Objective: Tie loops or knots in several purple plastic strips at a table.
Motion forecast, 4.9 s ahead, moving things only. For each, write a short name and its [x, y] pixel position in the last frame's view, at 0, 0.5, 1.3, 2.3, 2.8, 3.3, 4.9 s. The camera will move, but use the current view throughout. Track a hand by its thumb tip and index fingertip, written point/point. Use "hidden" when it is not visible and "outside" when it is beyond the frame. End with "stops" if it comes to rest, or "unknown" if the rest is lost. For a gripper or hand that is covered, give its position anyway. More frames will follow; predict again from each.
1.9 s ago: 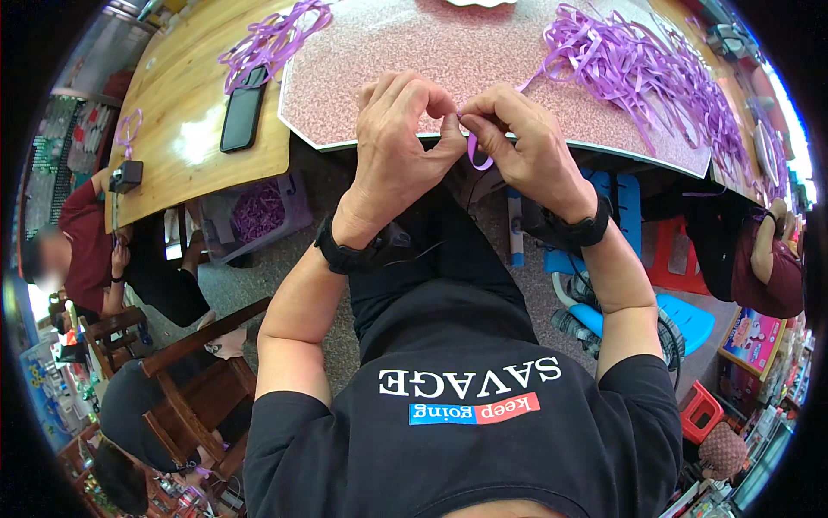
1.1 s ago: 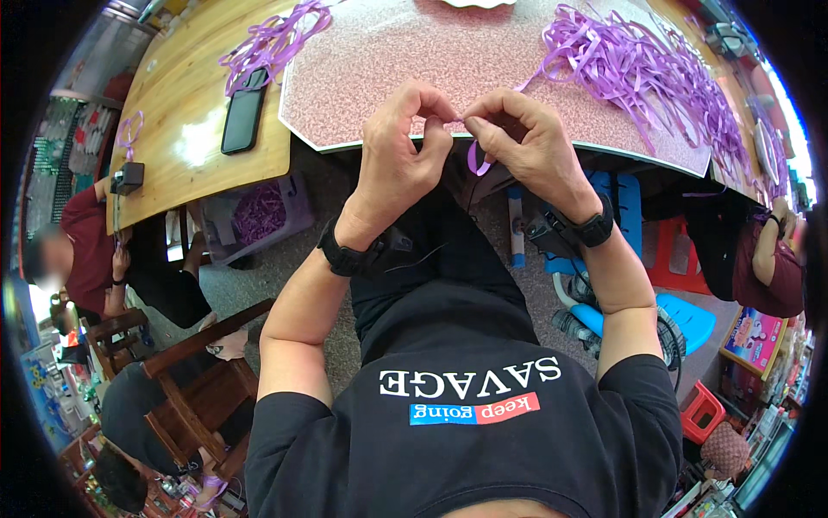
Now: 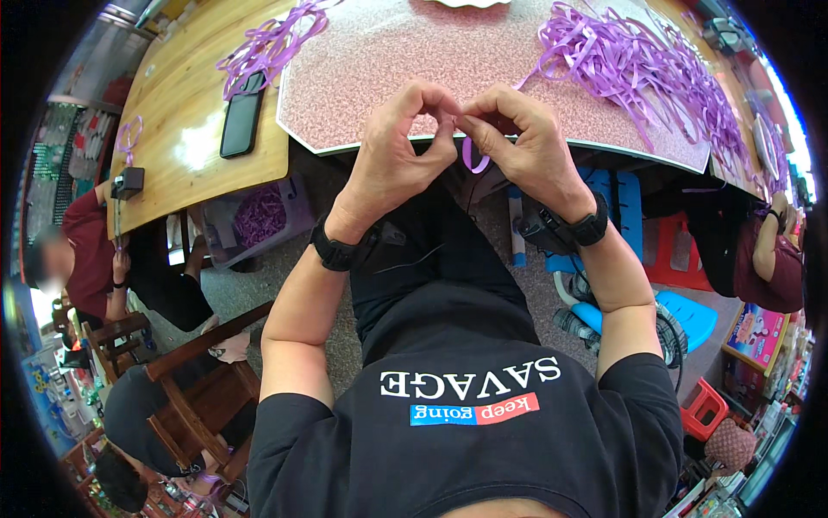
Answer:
purple plastic strip: [472, 163] [473, 162] [474, 163] [502, 151] [503, 146] [494, 148] [383, 114]
left hand: [452, 126]/[450, 110] [445, 120]/[442, 109] [448, 118]/[445, 109] [471, 18]/[457, 19] [546, 18]/[534, 17] [531, 84]/[493, 75] [352, 55]/[366, 56]
right hand: [468, 125]/[465, 115] [469, 123]/[467, 115] [474, 122]/[471, 117] [506, 91]/[504, 90] [504, 96]/[507, 94] [499, 123]/[498, 119] [496, 184]/[490, 187]

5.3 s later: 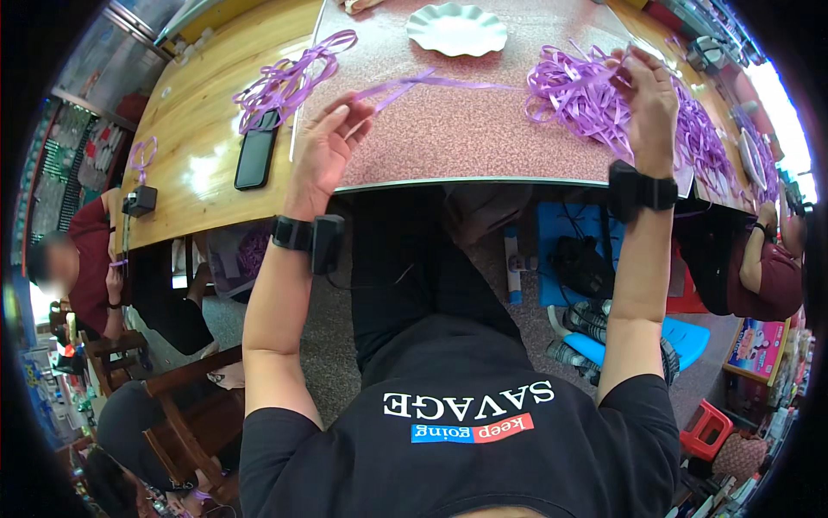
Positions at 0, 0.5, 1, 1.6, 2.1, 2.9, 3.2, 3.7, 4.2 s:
purple plastic strip: [420, 79] [423, 139] [428, 150] [440, 124] [445, 110] [499, 144] [491, 143] [508, 150] [461, 125]
left hand: [345, 109]/[355, 95] [413, 136]/[419, 123] [419, 140]/[423, 130] [370, 149]/[370, 151] [437, 113]/[428, 118] [465, 56]/[455, 39] [477, 100]/[488, 84] [428, 110]/[433, 105] [434, 129]/[434, 122]
right hand: [633, 57]/[623, 49] [436, 141]/[430, 124] [430, 160]/[434, 144] [517, 105]/[519, 89] [458, 110]/[452, 107] [472, 103]/[473, 105] [476, 84]/[478, 99] [468, 105]/[458, 113] [444, 132]/[441, 134]

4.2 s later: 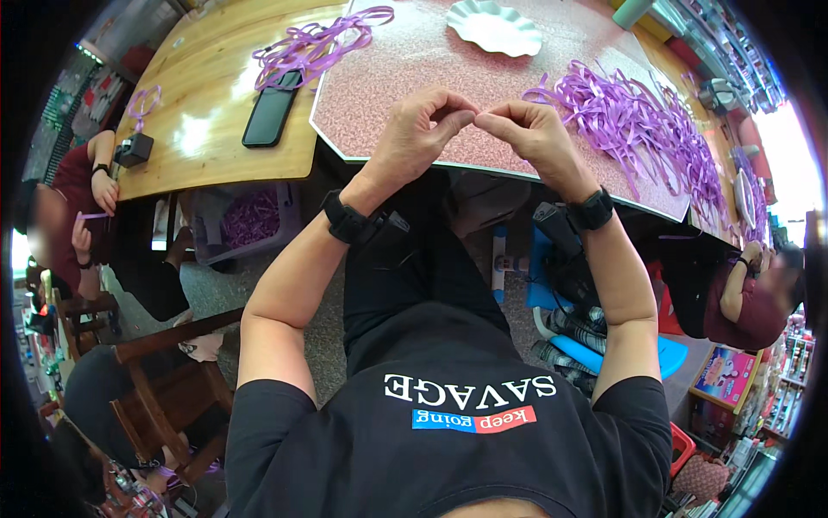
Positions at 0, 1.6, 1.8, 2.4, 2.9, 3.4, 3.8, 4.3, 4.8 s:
purple plastic strip: [498, 117] [523, 122] [521, 126] [496, 127] [500, 111] [497, 110] [482, 130] [499, 129] [476, 113]
left hand: [472, 116]/[472, 109] [479, 127]/[480, 136] [478, 122]/[480, 133] [481, 131]/[485, 138] [494, 124]/[491, 115] [494, 122]/[483, 115] [477, 100]/[488, 117] [477, 124]/[485, 123] [470, 113]/[472, 111]
right hand: [481, 120]/[475, 122] [494, 131]/[487, 131] [492, 131]/[488, 128] [505, 123]/[501, 127] [505, 115]/[500, 113] [500, 112]/[497, 122] [491, 135]/[490, 123] [491, 130]/[491, 120] [485, 114]/[488, 111]

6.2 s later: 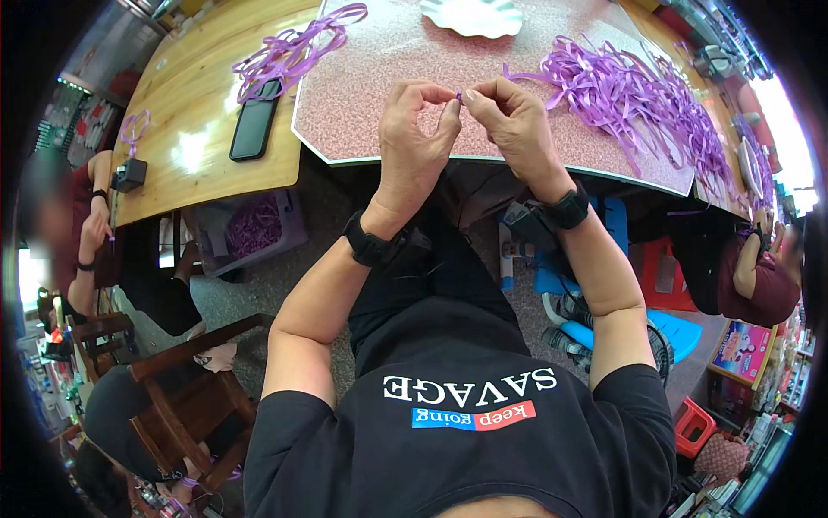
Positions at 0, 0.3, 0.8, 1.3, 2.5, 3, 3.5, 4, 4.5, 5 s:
purple plastic strip: [462, 97] [459, 105] [456, 99] [458, 101] [495, 150] [513, 153] [505, 154] [486, 84] [474, 133] [474, 139]
left hand: [456, 106]/[448, 100] [452, 110]/[445, 104] [451, 103]/[445, 96] [447, 103]/[440, 95] [460, 117]/[454, 110] [455, 118]/[452, 111] [442, 123]/[438, 118] [417, 130]/[414, 127] [457, 95]/[460, 83] [425, 86]/[444, 89]
right hand: [466, 94]/[463, 100] [462, 107]/[463, 102] [465, 90]/[457, 102] [466, 102]/[460, 97] [467, 117]/[465, 116] [476, 117]/[474, 116] [465, 121]/[465, 118] [482, 130]/[486, 69] [459, 72]/[443, 56] [559, 167]/[580, 37]

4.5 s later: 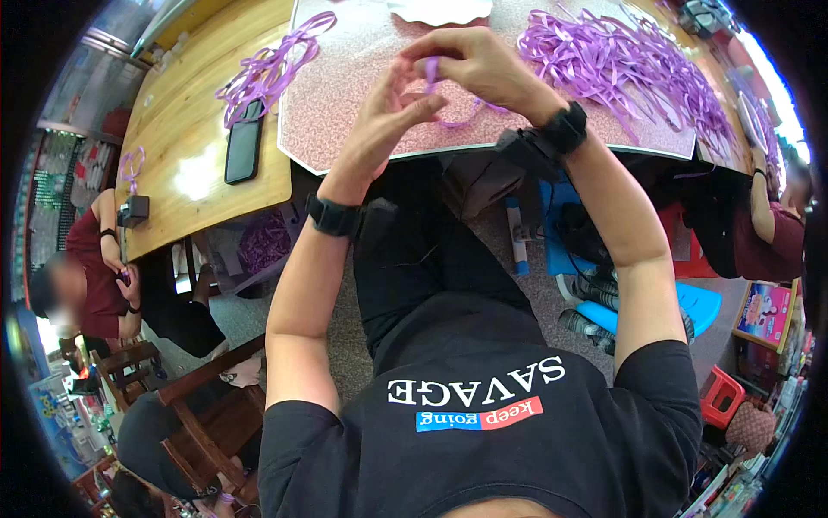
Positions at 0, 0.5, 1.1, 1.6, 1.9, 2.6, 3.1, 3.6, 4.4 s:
purple plastic strip: [455, 123] [459, 128] [468, 118] [471, 121] [466, 123] [469, 117] [460, 112] [453, 65] [435, 33]
left hand: [431, 88]/[433, 75] [400, 83]/[421, 83] [393, 90]/[414, 85] [396, 96]/[411, 92] [395, 101]/[413, 97] [396, 94]/[416, 91] [374, 88]/[393, 91] [440, 82]/[429, 48] [324, 53]/[323, 52]
right hand: [429, 65]/[411, 51] [532, 147]/[521, 2] unknown

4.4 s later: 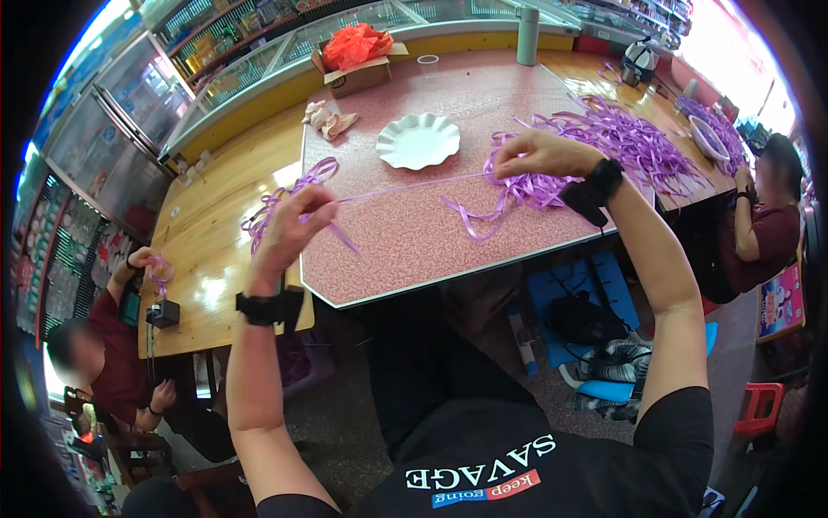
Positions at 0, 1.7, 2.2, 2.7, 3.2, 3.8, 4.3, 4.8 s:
purple plastic strip: [414, 186] [429, 246] [425, 256] [426, 257] [424, 256] [428, 257] [436, 259] [447, 260]
left hand: [333, 209]/[333, 206] [308, 208]/[309, 191] [399, 243]/[401, 227] [397, 242]/[403, 235] [407, 244]/[409, 234] [395, 244]/[399, 232] [418, 248]/[411, 239] [419, 248]/[422, 236]
right hand: [502, 175]/[500, 176] [543, 130]/[531, 117] [423, 227]/[413, 223] [426, 231]/[418, 228] [433, 237]/[428, 228] [430, 232]/[424, 230] [429, 236]/[425, 236] [439, 224]/[434, 220]

